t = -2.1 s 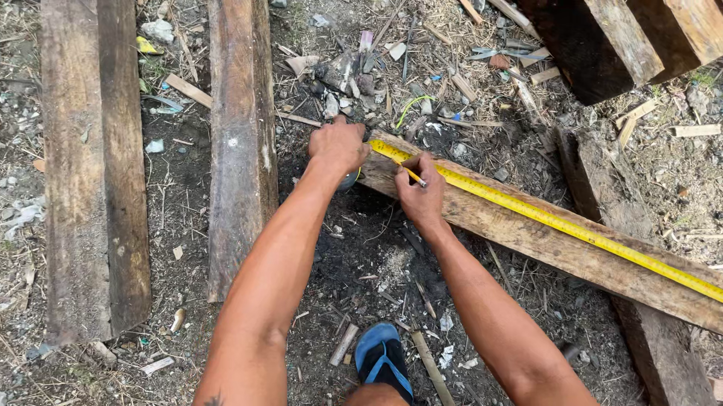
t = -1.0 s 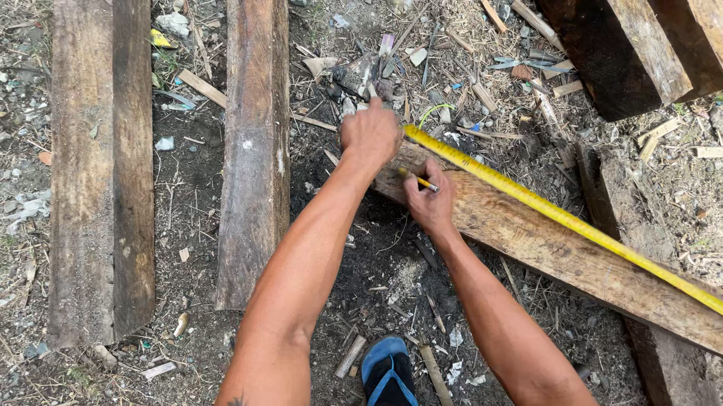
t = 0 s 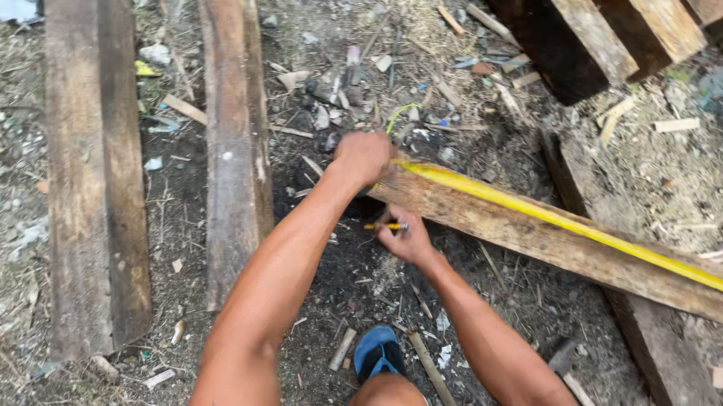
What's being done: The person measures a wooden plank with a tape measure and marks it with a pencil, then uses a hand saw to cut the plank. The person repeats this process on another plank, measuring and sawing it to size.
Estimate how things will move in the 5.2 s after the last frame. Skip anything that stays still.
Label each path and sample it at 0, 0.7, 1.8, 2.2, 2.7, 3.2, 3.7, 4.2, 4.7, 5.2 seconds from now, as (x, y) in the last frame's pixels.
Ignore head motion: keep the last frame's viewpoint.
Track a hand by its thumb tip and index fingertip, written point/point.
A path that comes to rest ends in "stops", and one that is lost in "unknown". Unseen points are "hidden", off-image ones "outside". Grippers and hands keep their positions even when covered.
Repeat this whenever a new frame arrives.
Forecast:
black and yellow tape measure: (371, 178) (413, 312) (444, 314) stops
yellow pencil: (385, 227) (471, 320) (488, 318) stops
light brown wooden plank: (554, 241) (554, 241) (486, 223) (240, 243) outside outside stops
dark weathered wooden plank: (567, 45) (567, 45) (567, 45) (567, 45) (567, 45) (567, 45) (567, 45) (567, 45) outside outside
left hand: (387, 164)/(386, 161) (450, 300)/(436, 297) (391, 285)/(399, 237) (273, 323)/(204, 291) (138, 222)/(37, 210) (388, 161)/(379, 137) (526, 143)/(526, 127) (546, 131)/(539, 121) (492, 99)/(470, 114) (499, 108)/(455, 70)
right hand: (381, 227)/(387, 227) (472, 312)/(485, 307) (486, 234)/(469, 212) (302, 197)/(289, 176) (208, 239)/(199, 209) (408, 147)/(403, 139) (520, 130)/(521, 126) (552, 117)/(596, 70) (523, 127)/(551, 96) (466, 151)/(479, 125)

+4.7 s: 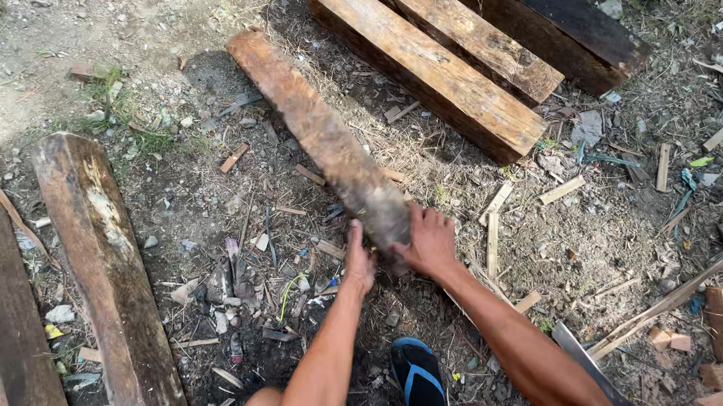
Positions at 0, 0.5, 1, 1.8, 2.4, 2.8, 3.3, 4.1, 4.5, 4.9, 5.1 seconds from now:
dark weathered wooden plank: (322, 141) (302, 139) (284, 232) (318, 331) (375, 381) (392, 368) (398, 357) (425, 382) (425, 382) (398, 374) (388, 374)
blue-handled machete: (587, 363) (587, 363) (587, 363) (587, 363) (587, 363) (587, 363) (587, 363) (602, 351) (584, 336) (604, 333) (567, 315)
left hand: (354, 224)/(350, 227) (364, 229)/(306, 208) (309, 321)/(261, 282) outside outside/(411, 365) (489, 399)/(503, 337) (493, 382)/(503, 328) (541, 403)/(544, 324) (546, 403)/(539, 323) (531, 397)/(521, 319) (526, 398)/(513, 319)
right hand: (389, 250)/(410, 205) (346, 284)/(360, 241) (339, 208)/(362, 187) (345, 311)/(318, 301) (471, 392)/(482, 376) outside outside outside/(663, 402) (632, 394)/(645, 383) outside outside/(626, 400)

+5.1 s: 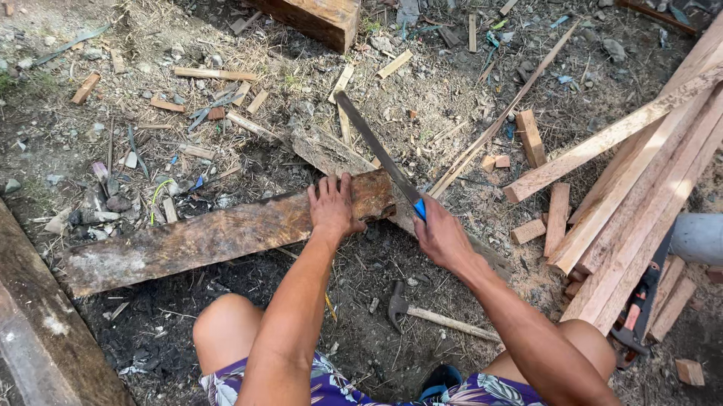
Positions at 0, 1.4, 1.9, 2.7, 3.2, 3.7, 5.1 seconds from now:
blue-handled machete: (384, 158) (320, 157) (314, 160) (365, 157) (358, 152) (394, 146) (439, 169)
left hand: (364, 231)/(343, 172) (368, 232)/(348, 176) (366, 233)/(347, 172) (365, 228)/(347, 171) (366, 227)/(347, 170) (368, 226)/(349, 169) (368, 241)/(353, 192)
right hand: (418, 219)/(418, 199) (402, 213)/(404, 194) (403, 215)/(408, 204) (412, 198)/(423, 200) (415, 198)/(420, 188) (434, 203)/(443, 196) (457, 203)/(466, 192)

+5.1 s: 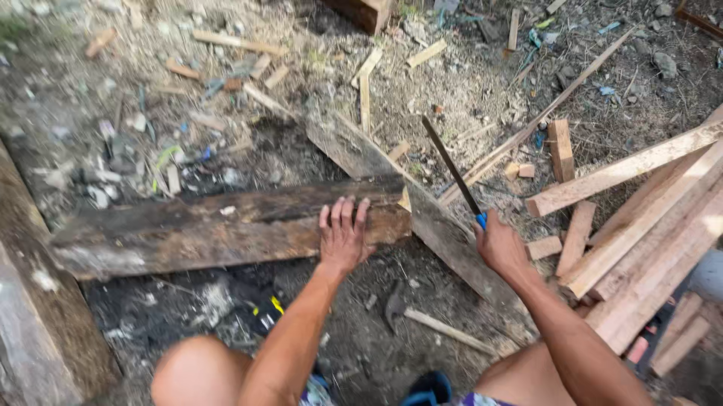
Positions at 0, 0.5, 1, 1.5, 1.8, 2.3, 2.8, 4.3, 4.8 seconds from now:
dark weathered wooden plank: (235, 228) (235, 234) (231, 234) (226, 228) (239, 233) (253, 224) (246, 222) (256, 224) (253, 225)
blue-handled machete: (455, 175) (436, 174) (424, 178) (448, 177) (433, 184) (457, 165) (384, 223) (476, 165) (405, 163)
left hand: (374, 240)/(365, 191) (374, 248)/(362, 197) (373, 251)/(361, 201) (370, 249)/(359, 204) (363, 252)/(363, 181) (371, 239)/(373, 171) (375, 217)/(366, 148) (382, 228)/(363, 164) (378, 232)/(358, 170)
right hand: (470, 212)/(481, 202) (452, 206)/(462, 205) (447, 217)/(457, 205) (448, 220)/(460, 216) (407, 239)/(419, 234) (422, 228)/(438, 218) (438, 228)/(443, 218) (481, 201)/(494, 194) (445, 206)/(453, 197)

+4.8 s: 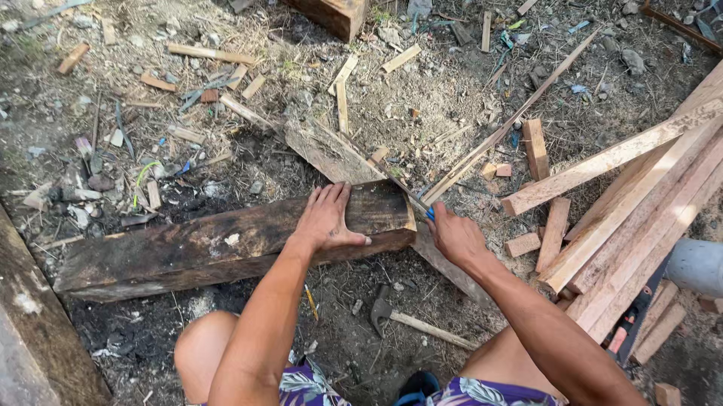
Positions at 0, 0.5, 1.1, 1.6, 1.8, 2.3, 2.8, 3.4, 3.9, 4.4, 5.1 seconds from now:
dark weathered wooden plank: (237, 241) (238, 241) (241, 245) (237, 245) (241, 246) (240, 248) (245, 257) (231, 276) (228, 272) (232, 273) (234, 268)
blue-handled machete: (390, 175) (383, 172) (397, 158) (407, 160) (386, 170) (395, 158) (390, 227) (423, 217) (338, 297) (367, 260) (337, 198)
left hand: (364, 244)/(343, 182) (365, 249)/(344, 182) (367, 258)/(347, 188) (368, 260)/(349, 195) (368, 260)/(348, 196) (357, 259)/(345, 194) (281, 234)/(292, 215) (342, 264)/(337, 199) (353, 247)/(329, 199) (356, 250)/(333, 202) (354, 250)/(334, 201)
right hand: (430, 217)/(438, 208) (431, 224)/(439, 219) (441, 222)/(448, 210) (444, 225)/(453, 212) (432, 223)/(440, 212) (401, 230)/(414, 230) (342, 257)/(348, 264) (400, 274)/(411, 268) (430, 285)/(433, 273) (420, 252)/(421, 243) (420, 248)/(423, 236)

